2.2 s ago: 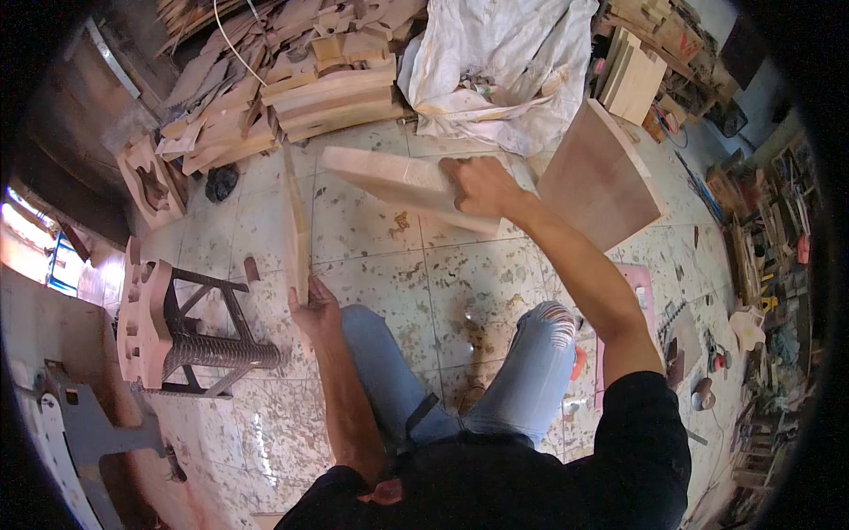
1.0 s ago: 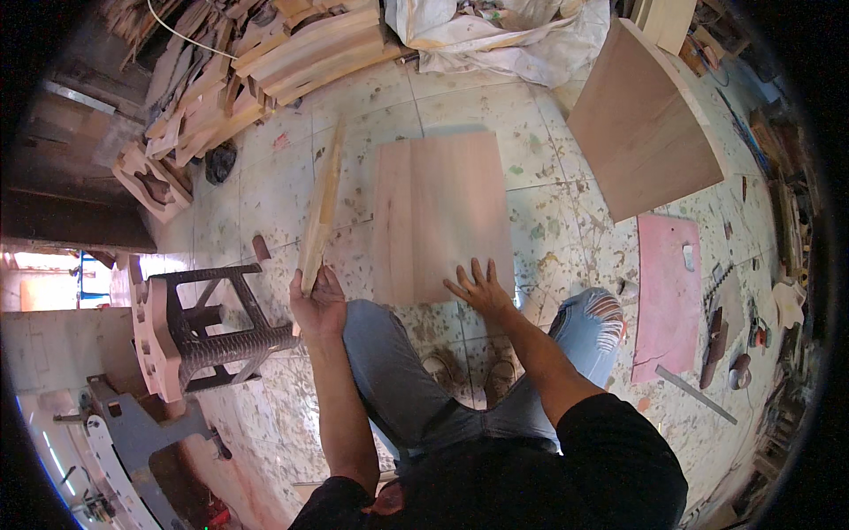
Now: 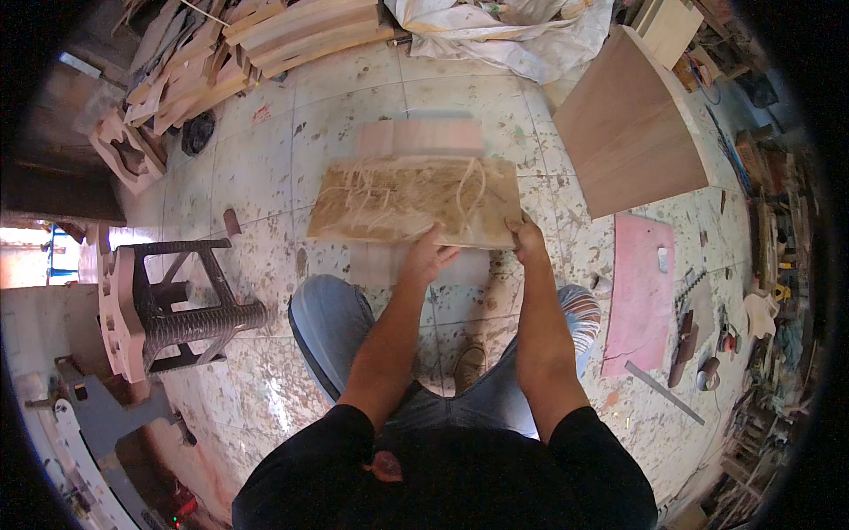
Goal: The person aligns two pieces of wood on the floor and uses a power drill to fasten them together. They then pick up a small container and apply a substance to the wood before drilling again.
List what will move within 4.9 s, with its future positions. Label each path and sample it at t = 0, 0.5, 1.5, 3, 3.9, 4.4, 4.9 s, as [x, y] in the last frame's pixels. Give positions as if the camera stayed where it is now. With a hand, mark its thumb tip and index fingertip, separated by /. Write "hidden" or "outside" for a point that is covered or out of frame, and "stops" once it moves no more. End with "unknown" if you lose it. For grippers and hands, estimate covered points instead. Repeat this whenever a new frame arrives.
left hand: [440, 227]/[443, 228] [317, 223]/[308, 222] [343, 235]/[338, 236] [344, 241]/[338, 242] stops
right hand: [506, 217]/[509, 206] [504, 237]/[513, 234] [514, 239]/[520, 236] [509, 239]/[516, 235] [508, 239]/[514, 236] [515, 240]/[518, 239] [505, 237]/[512, 237]

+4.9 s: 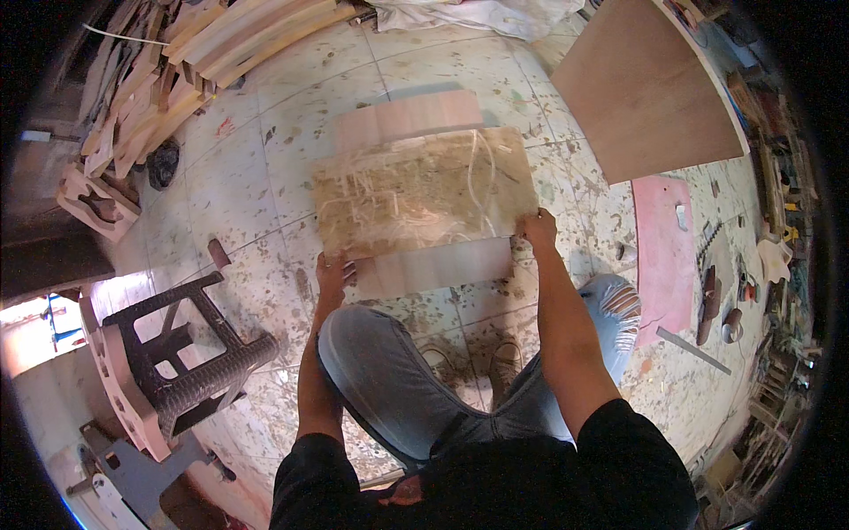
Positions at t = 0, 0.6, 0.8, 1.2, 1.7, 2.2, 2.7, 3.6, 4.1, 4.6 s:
small red can with pale lid: hidden [602, 295] [602, 295] [600, 298] [638, 308] [616, 345] [622, 350] stops
small clear packet of dark screws: hidden hidden hidden hidden [593, 301] [593, 301] [593, 301] [599, 299] [610, 301] [610, 301]
left hand: [342, 250]/[335, 249] [285, 287]/[286, 282] [275, 312]/[276, 308] [264, 320]/[261, 316] [274, 321]/[268, 317] [269, 311]/[259, 305] [272, 323]/[262, 318] [282, 339]/[273, 334] [290, 335]/[281, 330] [322, 269]/[325, 271]
right hand: [522, 215]/[529, 213] [640, 165]/[629, 147] [653, 261]/[653, 259] [610, 302]/[621, 297] [626, 303]/[639, 301] [612, 333]/[629, 332] [598, 315]/[598, 311] [599, 310]/[598, 309] [624, 301]/[625, 298] [579, 258]/[581, 247]

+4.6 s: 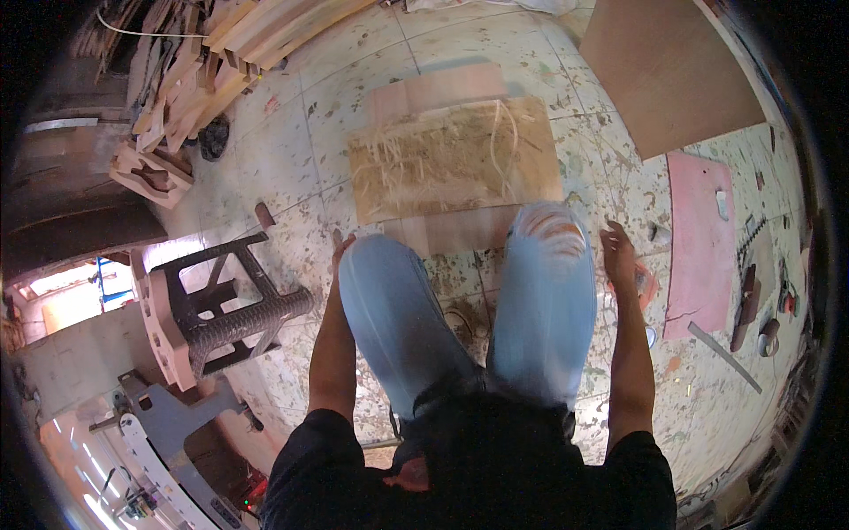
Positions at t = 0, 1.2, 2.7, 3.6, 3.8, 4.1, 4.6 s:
thin yellowish scratched board: [454, 158] [456, 162] [455, 161] [458, 162] [456, 162] [457, 156] [516, 129]
left hand: [353, 231]/[357, 234] [372, 212]/[371, 217] [374, 214]/[372, 216] [375, 222]/[386, 230] [369, 222]/[388, 230] [381, 222]/[395, 224] [394, 234]/[402, 236]
right hand: [602, 233]/[607, 222] [552, 186]/[561, 178] [552, 187]/[558, 181] [551, 197]/[543, 210] [555, 197]/[542, 210] [566, 177]/[556, 183] [586, 236]/[569, 233]

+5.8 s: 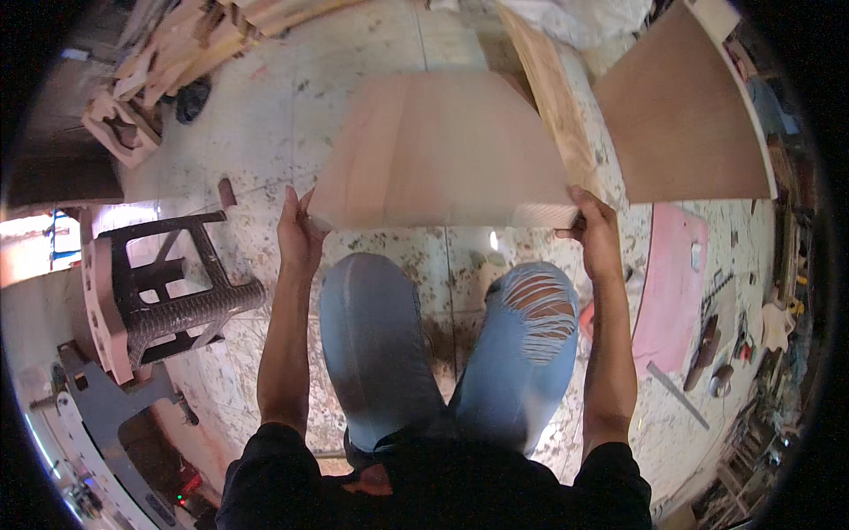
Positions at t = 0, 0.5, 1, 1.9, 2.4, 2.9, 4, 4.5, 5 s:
thick pinkish wooden panel: [440, 156] [429, 81] [426, 80] [422, 168] [424, 178] stops
thin yellowish scratched board: [550, 99] [550, 99] [550, 99] [550, 99] [550, 115] [510, 128] [428, 176] [433, 168] [431, 166]
left hand: [287, 187]/[329, 183] [245, 101]/[302, 98] [246, 97]/[302, 94] [325, 244]/[341, 243] [343, 262]/[354, 264] [325, 256]/[334, 259] [337, 228]/[338, 232] stops
right hand: [577, 190]/[563, 195] [596, 70]/[571, 99] [595, 68]/[571, 99] [518, 246]/[511, 242] [549, 182]/[545, 179] [563, 220]/[558, 203] [525, 203]/[534, 184] [530, 198]/[537, 175] [528, 196]/[538, 177]

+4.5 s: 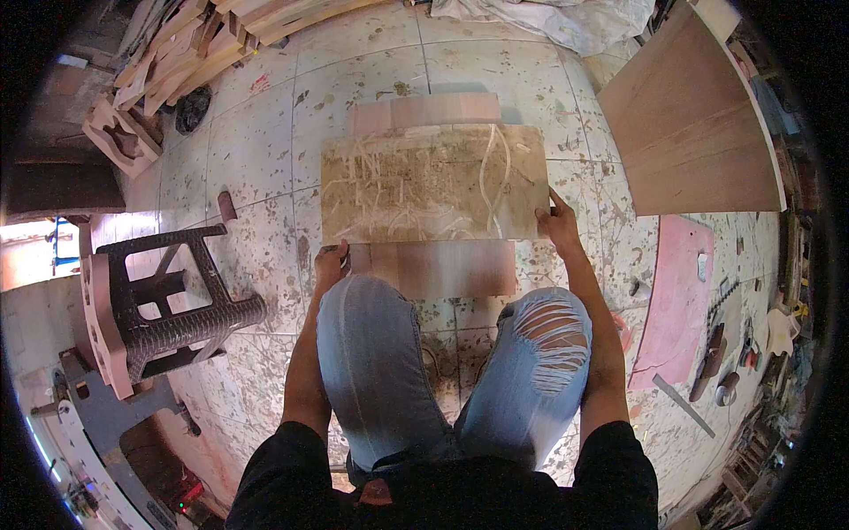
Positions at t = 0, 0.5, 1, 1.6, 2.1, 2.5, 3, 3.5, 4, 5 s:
small clear packet of dark screws: [610, 333] [610, 333] [610, 333] [610, 333] [610, 333] [610, 333] [610, 333] [610, 333] [610, 333] [635, 346]
left hand: [342, 240]/[339, 248] [340, 238]/[335, 244] [339, 237]/[335, 245] [337, 244]/[339, 255] [327, 239]/[334, 248] [332, 238]/[340, 254] [331, 243]/[333, 249] [315, 265]/[318, 268] [296, 264]/[301, 266] [266, 245]/[260, 242]
right hand: [535, 211]/[542, 187] [533, 210]/[543, 190] [534, 210]/[541, 194] [532, 211]/[539, 195] [532, 213]/[538, 197] [533, 213]/[539, 196] [529, 213]/[535, 199] [543, 269]/[546, 262] [617, 347]/[626, 350] [640, 348]/[644, 353]

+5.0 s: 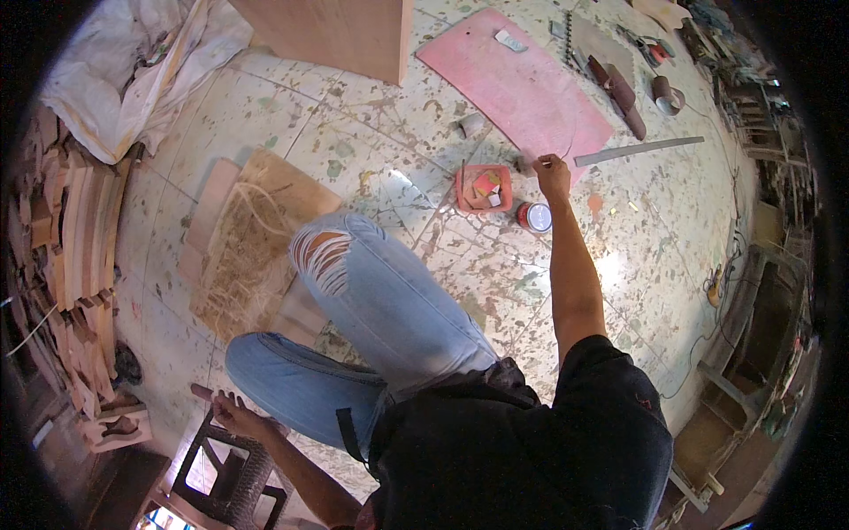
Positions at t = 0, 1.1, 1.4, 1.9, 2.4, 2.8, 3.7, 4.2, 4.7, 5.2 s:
left hand: [220, 397]/[219, 397] [225, 379]/[217, 378] [231, 382]/[223, 382] [291, 324]/[272, 317] [291, 334]/[277, 329] [230, 331]/[227, 330] [216, 330]/[216, 332] [218, 322]/[219, 325] [226, 321]/[228, 327] [214, 328]/[210, 329]
right hand: [534, 160]/[545, 158] [470, 188]/[476, 193] [472, 188]/[478, 189] [399, 169]/[394, 158] [284, 311]/[283, 305] [258, 248]/[255, 244] [251, 235]/[254, 231] [257, 235]/[259, 230] [232, 321]/[223, 321] [233, 245]/[224, 245]

